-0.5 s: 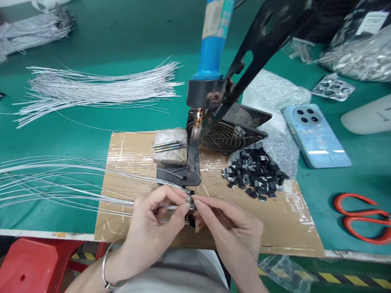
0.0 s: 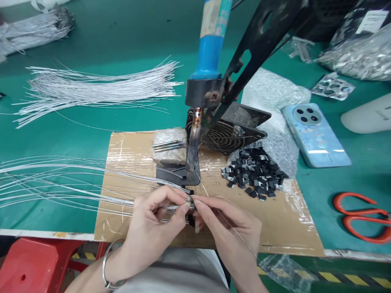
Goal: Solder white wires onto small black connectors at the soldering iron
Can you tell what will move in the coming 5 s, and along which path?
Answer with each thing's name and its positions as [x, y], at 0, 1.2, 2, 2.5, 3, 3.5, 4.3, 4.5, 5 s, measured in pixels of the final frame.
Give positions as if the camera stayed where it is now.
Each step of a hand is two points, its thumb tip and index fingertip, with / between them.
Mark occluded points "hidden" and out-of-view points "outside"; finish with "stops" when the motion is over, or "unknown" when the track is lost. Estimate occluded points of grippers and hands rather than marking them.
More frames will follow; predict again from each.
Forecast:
white wires with small black connector: [189, 200] [188, 195] [186, 180] [184, 176] stops
thin silver solder wire: [235, 230] [232, 237] [228, 220] [228, 212] [229, 212] [229, 212] [228, 213] [229, 213] [225, 218]
left hand: [186, 204]/[188, 213] [184, 196]/[184, 204] [185, 183]/[186, 190] [183, 176]/[185, 182] stops
right hand: [196, 204]/[193, 200] [213, 213]/[217, 224] [208, 194]/[212, 211] [206, 189]/[211, 203] [207, 189]/[212, 204] [206, 190]/[212, 204] [205, 190]/[210, 204] stops

